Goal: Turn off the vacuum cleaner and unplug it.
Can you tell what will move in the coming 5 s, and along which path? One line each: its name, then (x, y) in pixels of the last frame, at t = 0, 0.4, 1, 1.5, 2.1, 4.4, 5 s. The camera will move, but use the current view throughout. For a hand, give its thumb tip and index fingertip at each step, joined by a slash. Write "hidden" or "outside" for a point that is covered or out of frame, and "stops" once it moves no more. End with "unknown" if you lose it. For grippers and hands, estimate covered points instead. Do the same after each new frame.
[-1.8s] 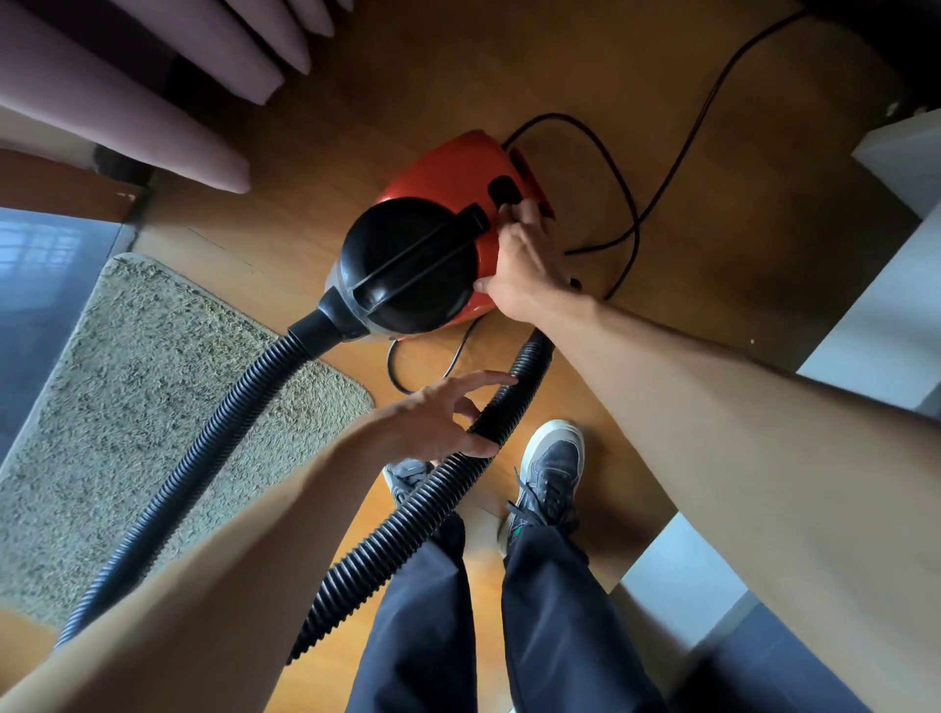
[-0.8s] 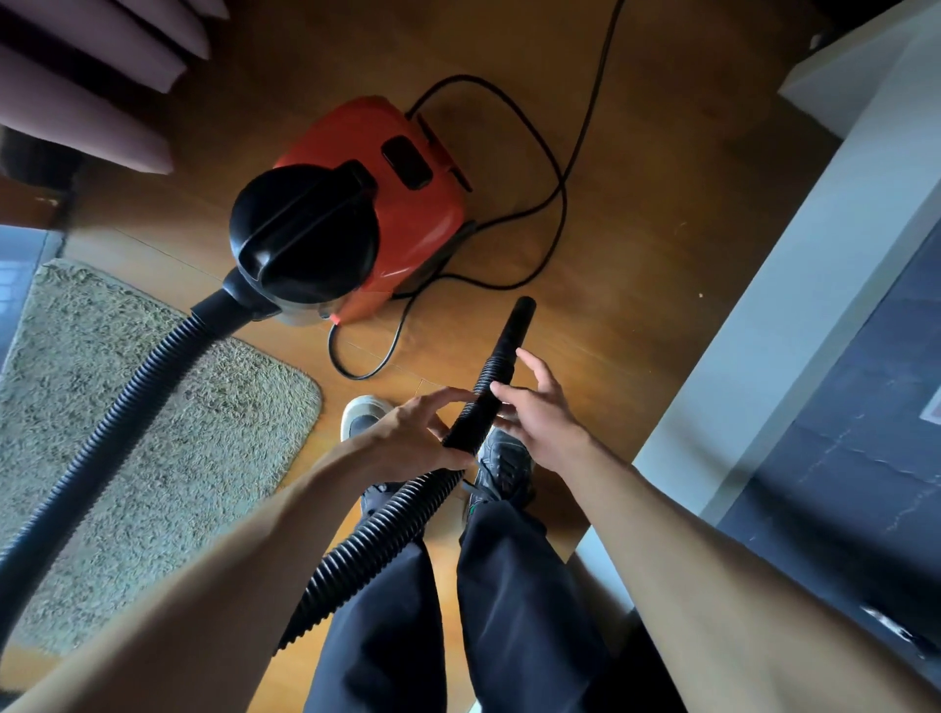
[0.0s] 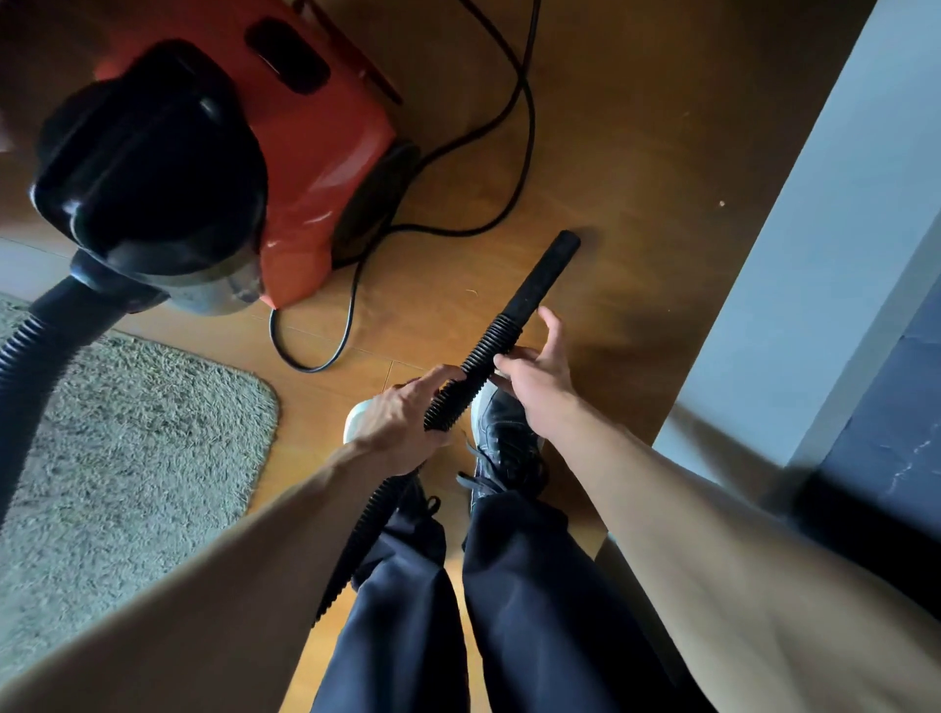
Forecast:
black ribbed vacuum hose: (368, 532) (354, 548) outside stops
left hand: (451, 433)/(460, 369) (444, 421)/(454, 360) (403, 438)/(360, 278) unknown
right hand: (493, 366)/(532, 308) (492, 349)/(527, 285) (525, 389)/(557, 271) unknown

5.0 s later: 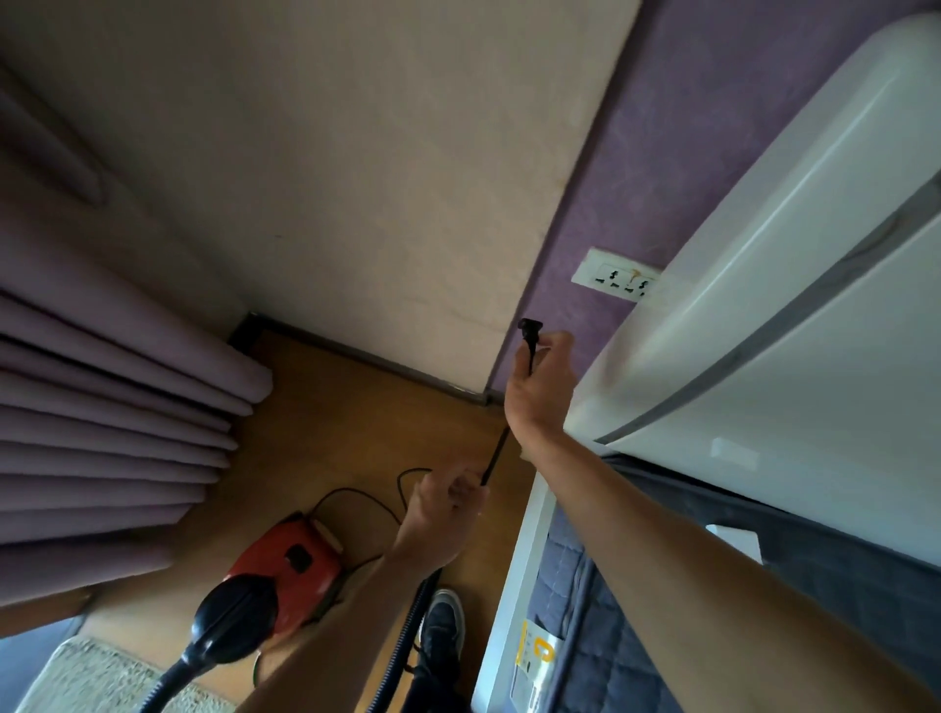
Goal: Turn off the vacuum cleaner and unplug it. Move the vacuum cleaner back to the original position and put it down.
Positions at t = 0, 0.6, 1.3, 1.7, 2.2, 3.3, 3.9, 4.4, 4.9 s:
black power plug with cord: (529, 331) (219, 393) outside outside outside (36, 693) outside outside (158, 704)
left hand: (479, 487)/(489, 488) (332, 542)/(333, 550) outside outside outside (227, 631)/(218, 633) (272, 644)/(260, 657) (285, 628)/(278, 635) (276, 588)/(270, 593)
right hand: (529, 339)/(537, 343) (251, 395)/(259, 382) outside outside outside (93, 656)/(89, 646) (138, 705)/(134, 695) (161, 702)/(155, 696) (178, 672)/(174, 669)

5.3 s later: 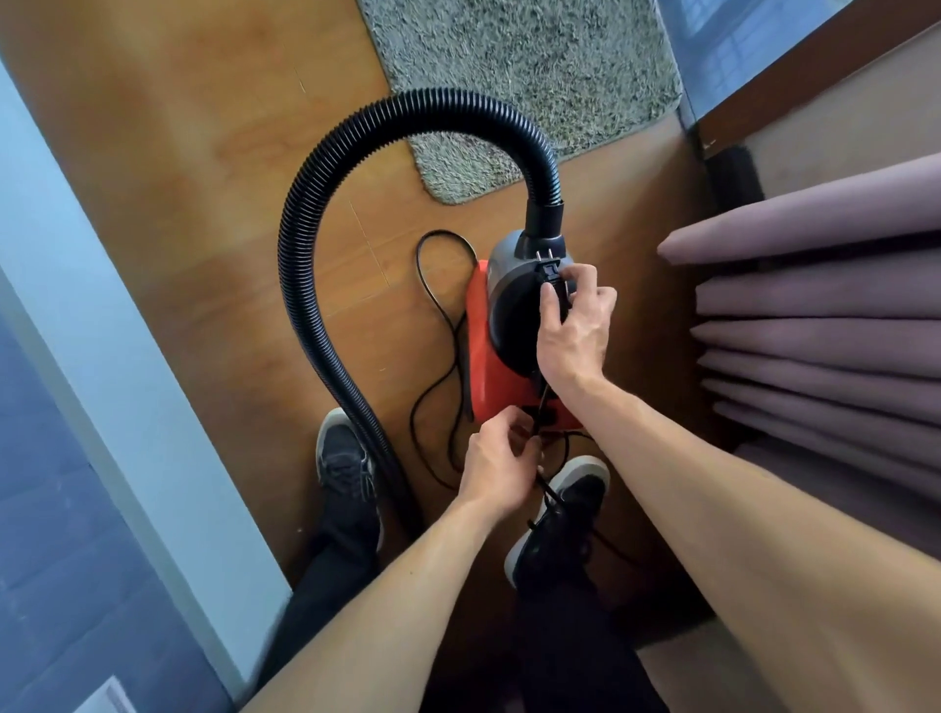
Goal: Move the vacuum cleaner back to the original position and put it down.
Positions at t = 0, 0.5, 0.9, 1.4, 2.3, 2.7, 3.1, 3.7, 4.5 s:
red and black vacuum cleaner: (523, 335) (523, 335) (531, 333) (535, 332) (535, 222) hidden hidden hidden hidden
black ribbed vacuum hose: (300, 221) (300, 221) (302, 207) (307, 205) outside hidden hidden hidden hidden
black power plug with cord: (548, 272) (541, 263) (553, 262) (545, 260) outside hidden hidden hidden hidden
left hand: (531, 440)/(537, 432) (413, 404)/(397, 394) (333, 360)/(279, 343) (334, 358)/(316, 343) (158, 162)/(123, 129) unknown
right hand: (548, 282)/(556, 273) (551, 281)/(557, 268) (537, 288)/(574, 281) (534, 307)/(561, 303) outside unknown

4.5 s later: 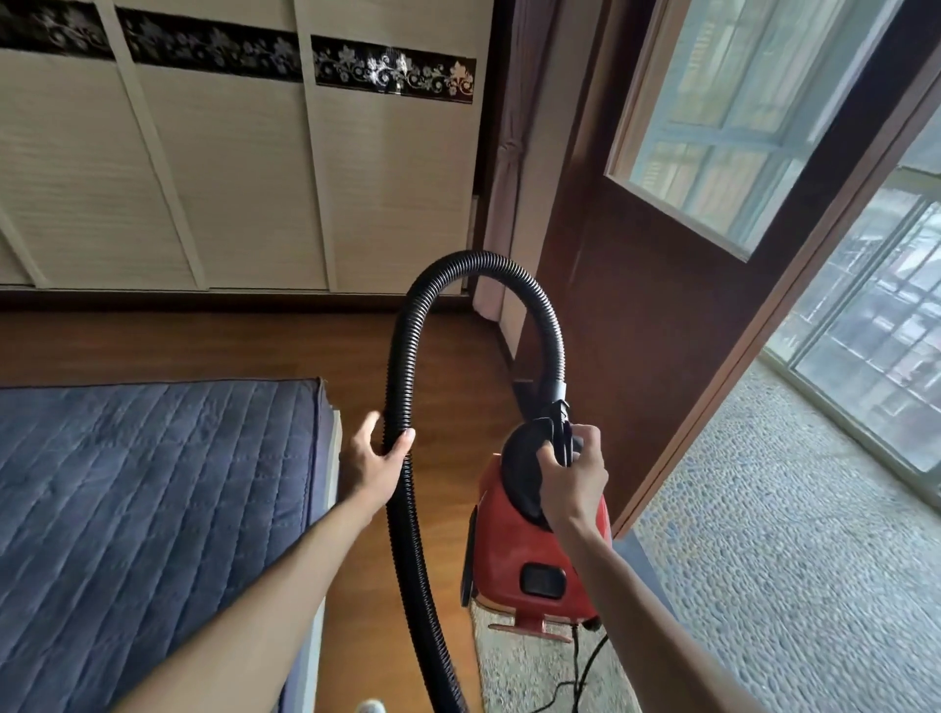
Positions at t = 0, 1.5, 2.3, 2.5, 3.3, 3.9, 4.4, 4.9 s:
red and black vacuum cleaner: (538, 526) (496, 275) (469, 235) (457, 224) (431, 204) (437, 199) stops
black ribbed vacuum hose: (403, 350) (418, 220) (410, 202) (401, 192) (382, 174) (400, 172) (423, 178) (446, 183)
black power plug with cord: (560, 413) (508, 233) (482, 205) (472, 197) (444, 182) (450, 182) (456, 186) (464, 189)
left hand: (410, 428)/(377, 410) (427, 253)/(407, 250) (413, 222)/(399, 219) (403, 210)/(389, 208) (385, 187)/(372, 184) (399, 179)/(393, 177) (412, 182)/(410, 182) (429, 184)/(429, 184)
right hand: (548, 441)/(559, 437) (500, 249)/(507, 242) (477, 218)/(481, 214) (467, 209)/(471, 205) (441, 191)/(445, 189) (447, 189)/(451, 190) (451, 192)/(455, 192) (457, 193)/(460, 194)

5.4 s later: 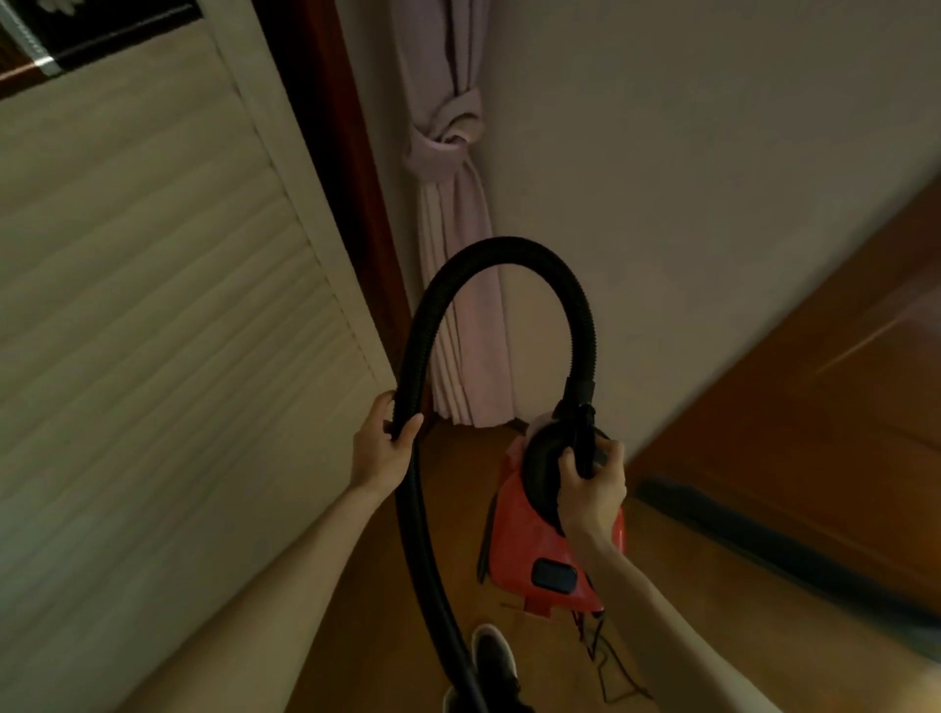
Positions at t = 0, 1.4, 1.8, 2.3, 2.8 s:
red and black vacuum cleaner: (554, 517) (461, 519) (474, 513) (482, 511) (487, 503)
black ribbed vacuum hose: (421, 338) (453, 367) (461, 395) (461, 417) (461, 426)
black power plug with cord: (584, 416) (513, 463) stops
left hand: (421, 410)/(405, 391) (426, 423)/(423, 410) (440, 442)/(437, 431) (448, 456)/(445, 443) (451, 462)/(445, 449)
right hand: (572, 448)/(587, 443) (495, 483)/(499, 480) (500, 486)/(507, 487) stops

